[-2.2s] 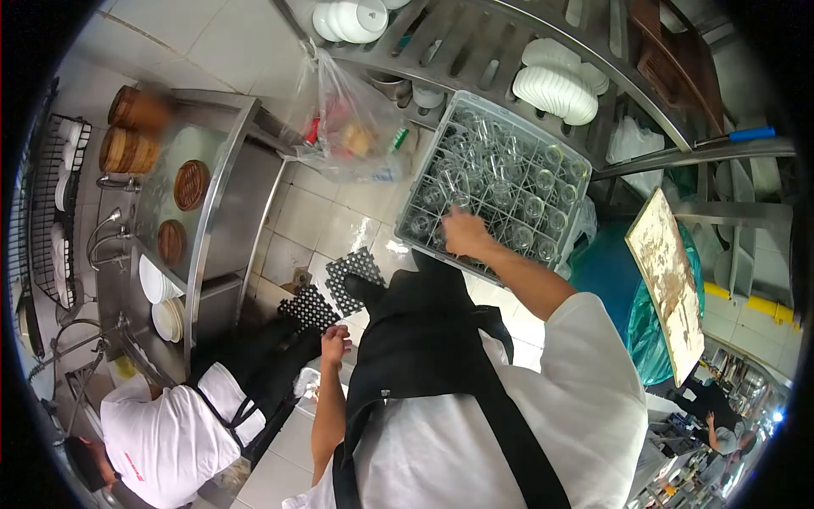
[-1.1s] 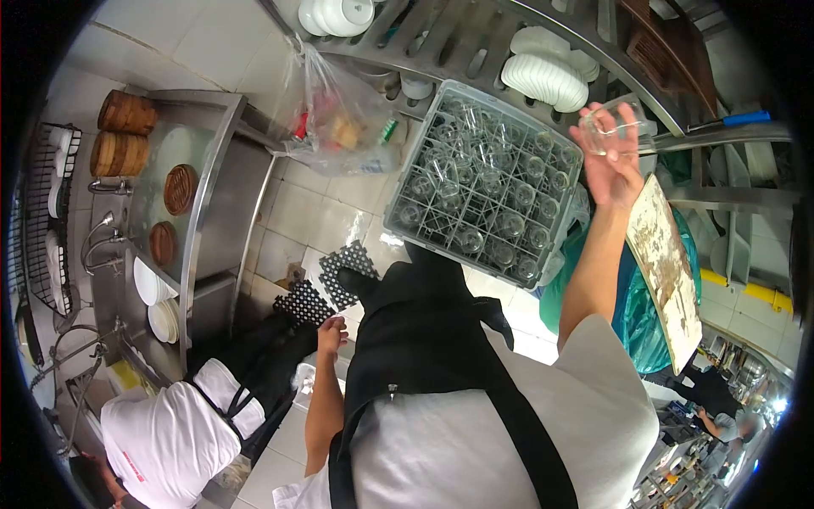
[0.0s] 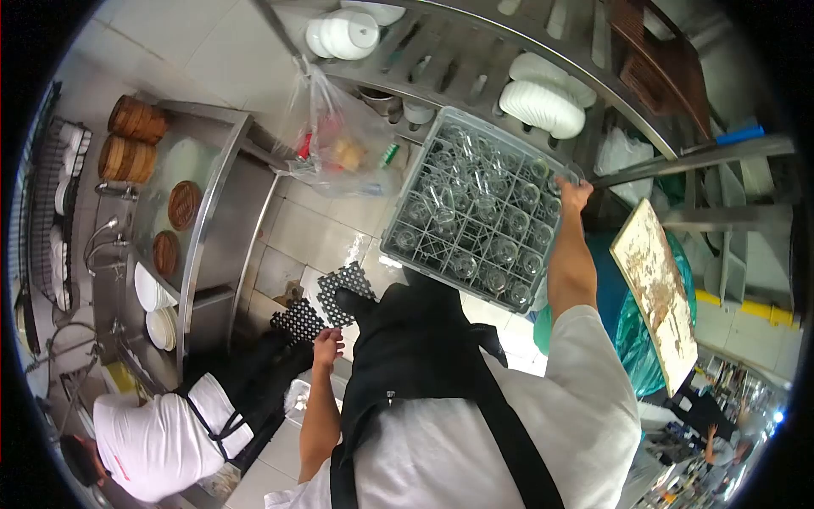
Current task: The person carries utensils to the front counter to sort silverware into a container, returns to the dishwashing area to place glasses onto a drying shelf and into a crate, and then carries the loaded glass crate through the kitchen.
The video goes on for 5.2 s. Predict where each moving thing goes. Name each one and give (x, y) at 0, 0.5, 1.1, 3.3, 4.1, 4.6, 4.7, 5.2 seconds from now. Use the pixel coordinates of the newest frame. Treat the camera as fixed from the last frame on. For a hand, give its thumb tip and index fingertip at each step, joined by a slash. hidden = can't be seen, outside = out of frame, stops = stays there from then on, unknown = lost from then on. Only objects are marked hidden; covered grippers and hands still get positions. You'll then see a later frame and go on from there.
clear drinking glass: (568, 178) (541, 182) hidden hidden (560, 187) stops
clear drinking glass: hidden hidden hidden hidden (212, 261) (423, 287) (421, 277) (435, 235)
clear drinking glass: hidden hidden hidden hidden (309, 303) (432, 296) (440, 288) (531, 239)
left hand: (337, 331)/(340, 331) (237, 299)/(241, 298) unknown
right hand: (557, 178)/(585, 181) (548, 191)/(574, 184) (559, 191)/(584, 195) (457, 257)/(489, 252) (356, 373)/(370, 315) (419, 317)/(449, 284) (431, 311)/(463, 282) (513, 237)/(539, 233)

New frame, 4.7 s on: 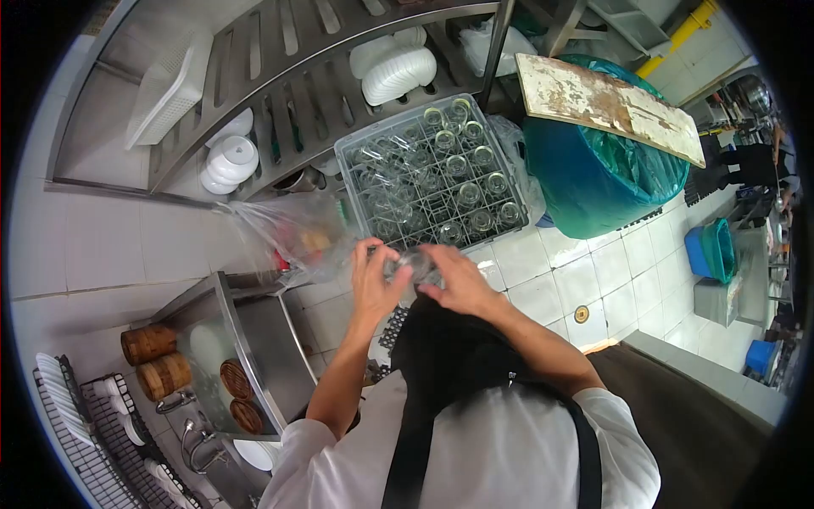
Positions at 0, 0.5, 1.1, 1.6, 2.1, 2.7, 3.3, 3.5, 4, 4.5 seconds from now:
gray glass crate: (431, 178) (431, 178) (431, 178) (428, 186) (429, 183) (431, 184) (463, 246) (488, 278) (569, 337) (594, 328)
clear drinking glass: (457, 115) (457, 115) (457, 115) (453, 113) (455, 115) (458, 113) (531, 189) (565, 244) hidden hidden
clear drinking glass: (397, 270) (398, 234) (417, 225) (419, 242) (421, 241) (417, 250) (421, 320) (435, 339) hidden hidden
clear drinking glass: (417, 265) (463, 170) (439, 189) (438, 206) (438, 206) (438, 210) (461, 283) (482, 316) hidden hidden
left hand: (403, 270)/(393, 258) (405, 249)/(409, 242) (416, 225)/(414, 212) (344, 199)/(355, 206) (350, 191)/(365, 197) (345, 190)/(349, 205) (375, 223)/(369, 233) (412, 232)/(398, 244) (559, 277)/(531, 270) (603, 255)/(591, 243)
right hand: (428, 286)/(427, 246) (450, 181)/(465, 160) (448, 194)/(445, 175) (492, 141)/(496, 151) (496, 139)/(499, 154) (502, 137)/(507, 152) (560, 238)/(552, 249) (586, 296)/(568, 299) (629, 396)/(611, 388) (623, 397)/(607, 393)

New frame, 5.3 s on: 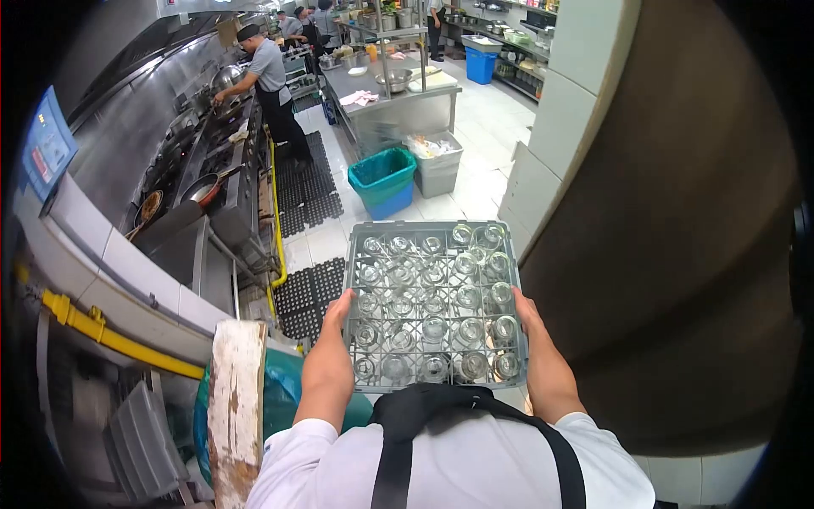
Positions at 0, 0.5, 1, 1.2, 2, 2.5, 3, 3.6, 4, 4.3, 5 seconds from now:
gray glass crate: (434, 307) (425, 210) (433, 146) (435, 140) (467, 112) (484, 99) (497, 90) (507, 84) (507, 81) (502, 71) (492, 59)
left hand: (354, 293)/(346, 302) (358, 205)/(354, 217) (385, 133)/(381, 142) (396, 121)/(391, 131) (428, 99)/(422, 107) (451, 84)/(446, 91) (468, 74)/(463, 80) (474, 72)/(471, 80) (474, 71)/(470, 79) (473, 62)/(468, 69) (465, 52)/(463, 57)
right hand: (513, 286)/(509, 296) (489, 190)/(493, 207) (487, 142)/(488, 159) (492, 139)/(494, 153) (512, 112)/(513, 126) (523, 102)/(524, 116) (533, 95)/(535, 108) (539, 84)/(541, 98) (539, 80)/(541, 92) (532, 71)/(532, 81) (519, 64)/(520, 68)

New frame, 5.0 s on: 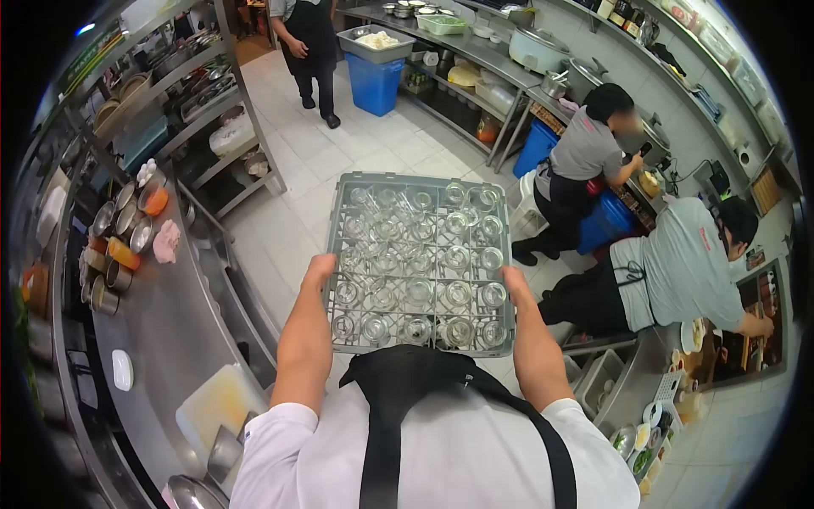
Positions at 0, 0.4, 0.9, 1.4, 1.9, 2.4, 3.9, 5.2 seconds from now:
gray glass crate: (420, 263) (426, 198) (418, 147) (426, 103) (419, 70) (375, 63) (303, 45) (289, 30)
left hand: (333, 259)/(331, 265) (350, 206)/(347, 213) (351, 150)/(350, 158) (369, 100)/(367, 107) (374, 74)/(373, 81) (333, 76)/(330, 83) (276, 58)/(274, 63) (267, 36)/(267, 39)
right hand: (500, 269)/(497, 272) (499, 200)/(499, 202) (482, 152)/(481, 154) (480, 114)/(479, 116) (466, 71)/(465, 73) (415, 56)/(415, 58) (331, 35)/(330, 36) (313, 24)/(313, 25)

